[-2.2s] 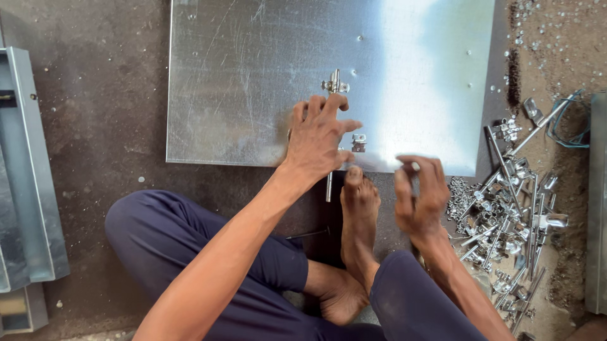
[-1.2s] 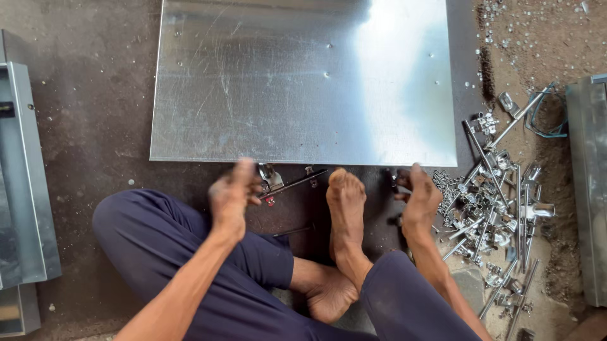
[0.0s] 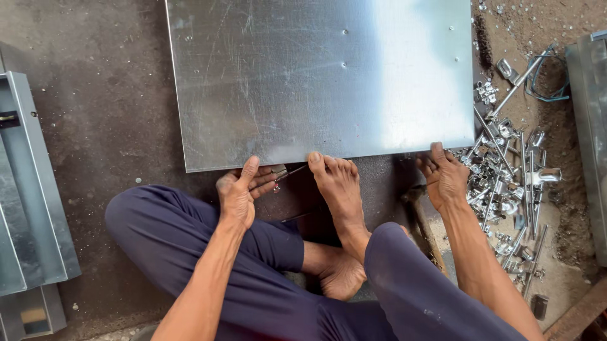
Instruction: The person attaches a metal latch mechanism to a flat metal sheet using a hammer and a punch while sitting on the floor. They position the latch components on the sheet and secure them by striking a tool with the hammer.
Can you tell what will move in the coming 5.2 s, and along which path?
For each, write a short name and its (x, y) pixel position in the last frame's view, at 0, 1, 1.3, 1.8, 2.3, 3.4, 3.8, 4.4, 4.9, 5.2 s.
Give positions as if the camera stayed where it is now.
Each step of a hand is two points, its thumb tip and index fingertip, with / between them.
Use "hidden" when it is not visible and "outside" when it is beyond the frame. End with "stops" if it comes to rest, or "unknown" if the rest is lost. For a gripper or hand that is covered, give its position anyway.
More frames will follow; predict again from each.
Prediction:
galvanized metal sheet panel: (324, 74) (332, 87) stops
wooden-handled hammer: (425, 227) (422, 180) (404, 170) (389, 177) (422, 180) (411, 190) (460, 189) (403, 177) (433, 165) (518, 161)
steel punch: hidden (334, 128) (331, 126) (335, 137) (345, 130) (338, 143) (351, 135) (361, 112) (368, 114) (364, 117)
left hand: (252, 161)/(257, 164) (331, 139)/(333, 130) (330, 136)/(333, 126) (326, 145)/(331, 138) (344, 141)/(345, 130) (323, 148)/(337, 139) (347, 143)/(345, 138) (363, 124)/(364, 117) (363, 124)/(359, 118) (357, 127)/(355, 122)
right hand: (435, 144)/(430, 147) (436, 238)/(433, 211) (430, 218)/(423, 201) (413, 218)/(410, 202) (433, 230)/(433, 208) (418, 230)/(419, 209) (452, 237)/(449, 219) (407, 215)/(407, 203) (436, 211)/(432, 209) (449, 219)/(441, 208)

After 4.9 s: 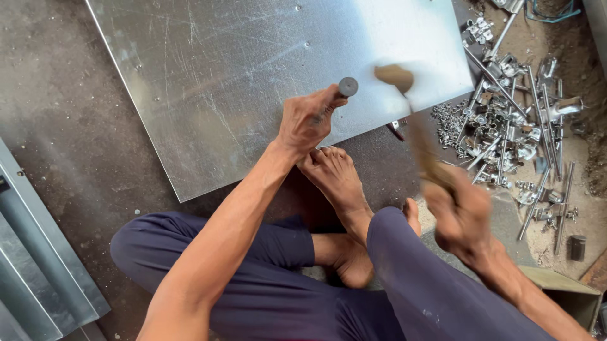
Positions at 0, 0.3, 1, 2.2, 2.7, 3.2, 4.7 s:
wooden-handled hammer: (417, 133) (510, 111) (475, 135) (446, 103) (334, 120) (359, 92) (355, 112)
steel punch: (346, 89) (343, 94) (344, 104) (138, 141) (263, 63) (292, 76) (310, 82)
left hand: (342, 102)/(338, 95) (339, 105)/(334, 100) (342, 116)/(338, 112) (150, 147)/(151, 146) (272, 72)/(272, 62) (292, 89)/(290, 81) (309, 87)/(303, 85)
right hand: (431, 181)/(429, 179) (444, 188)/(437, 177) (470, 204)/(458, 197) (446, 145)/(455, 151) (364, 159)/(366, 148) (385, 145)/(377, 143) (386, 158)/(390, 160)

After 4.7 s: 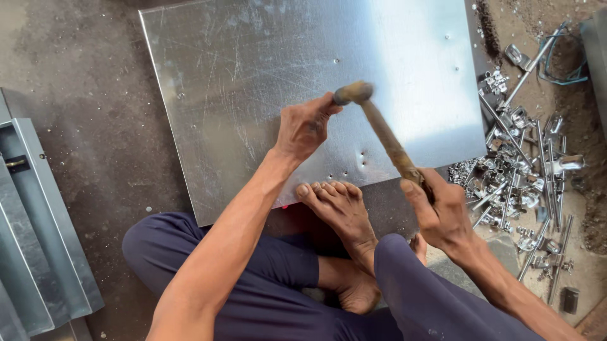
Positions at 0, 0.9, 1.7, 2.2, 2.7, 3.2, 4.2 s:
galvanized metal sheet panel: (318, 97) (318, 97) (310, 79) (287, 87) stops
wooden-handled hammer: (387, 137) (417, 215) (401, 212) stops
steel punch: (339, 99) (288, 142) hidden hidden hidden hidden hidden
latch bolt rod with red hasp: hidden hidden (302, 182) (292, 198) (284, 201) (278, 201) (251, 210)
left hand: (337, 103)/(332, 100) (294, 143)/(294, 142) (292, 196)/(267, 165) (278, 207)/(277, 191) (254, 213)/(257, 203) (249, 208)/(251, 200) (342, 176)/(345, 164)
right hand: (409, 185)/(410, 186) (439, 253)/(440, 238) (439, 168)/(436, 153) (442, 132)/(444, 130) (444, 147)/(448, 147) (431, 153)/(431, 154) (354, 174)/(351, 169)

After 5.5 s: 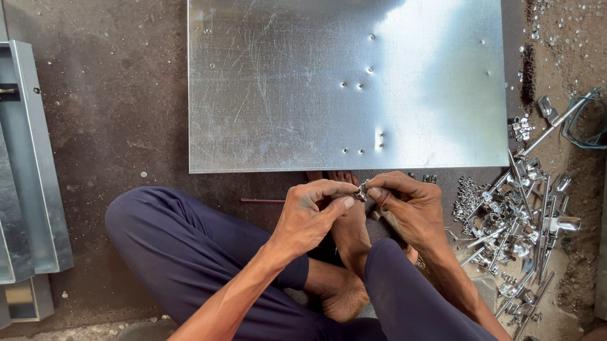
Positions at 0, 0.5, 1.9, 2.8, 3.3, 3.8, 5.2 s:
galvanized metal sheet panel: (346, 81) (346, 81) (436, 62) (304, 43) (289, 39) (301, 55) (301, 40)
wooden-handled hammer: (394, 230) (394, 230) (394, 230) (394, 230) (394, 230) (394, 230) (506, 220)
small metal latch staple: (362, 191) (356, 150) hidden hidden hidden hidden hidden
steel anvil block: hidden hidden (355, 181) (343, 148) (339, 136) stops
left hand: (349, 202)/(354, 191) (345, 147)/(344, 140) (316, 165)/(308, 164) (327, 120)/(326, 122) (314, 125)/(309, 131) (325, 158)/(327, 155) (333, 150)/(326, 131)
right hand: (372, 193)/(368, 185) (368, 151)/(369, 143) (444, 130)/(440, 130) (330, 169)/(356, 119) (406, 124)/(393, 113) (399, 147)/(397, 151) (417, 202)/(415, 209)

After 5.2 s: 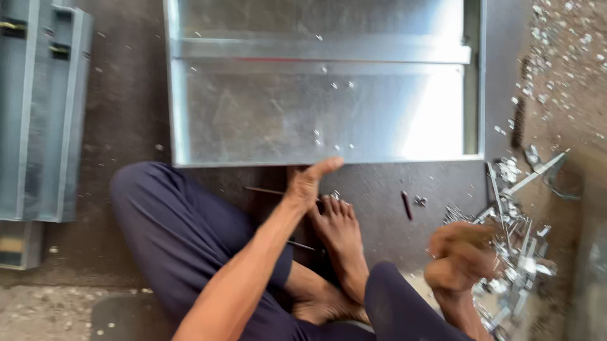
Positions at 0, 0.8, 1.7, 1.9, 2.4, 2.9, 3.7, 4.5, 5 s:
galvanized metal sheet panel: (324, 71) (353, 72) (381, 85) (387, 78) (381, 83) stops
wooden-handled hammer: (493, 251) (459, 120) (535, 273) (442, 195) (397, 235) (407, 227) stops
small metal latch bracket: (420, 201) (420, 201) (420, 201) (420, 201) (420, 201) (428, 193) (405, 194) (400, 193) (390, 189)
left hand: (338, 171)/(334, 154) (361, 161)/(360, 166) (344, 165)/(330, 143) (345, 161)/(328, 135) (353, 171)/(343, 168) (421, 193)/(432, 187) (403, 204)/(402, 197) (392, 201)/(394, 199) (385, 197)/(386, 194)
right hand: (412, 228)/(409, 236) (424, 159)/(434, 161) (441, 247)/(432, 255) (404, 226)/(403, 233) (402, 273)/(405, 273) (454, 202)/(460, 197) (411, 209)/(414, 203) (403, 207)/(407, 200) (397, 203)/(402, 198)

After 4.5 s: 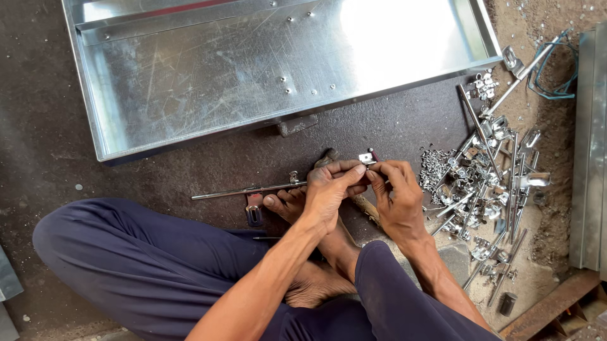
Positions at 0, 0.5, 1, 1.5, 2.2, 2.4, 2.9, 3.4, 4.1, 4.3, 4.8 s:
galvanized metal sheet panel: (275, 47) (275, 47) (275, 47) (275, 47) (319, 19) outside outside outside outside outside (321, 101)
small metal latch bracket: (367, 159) (356, 157) (352, 159) (350, 163) (351, 144) (341, 100) outside outside outside outside hidden
left hand: (360, 170)/(363, 166) (352, 166)/(353, 163) (350, 170)/(351, 166) (338, 169)/(339, 161) (298, 99)/(309, 94) (276, 49)/(296, 25) outside outside outside outside (315, 185)/(329, 177)
right hand: (369, 175)/(373, 167) (363, 172)/(369, 165) (357, 173)/(362, 167) (360, 173)/(359, 162) (367, 152)/(363, 133) (358, 109)/(359, 88) outside outside outside outside (369, 161)/(373, 163)

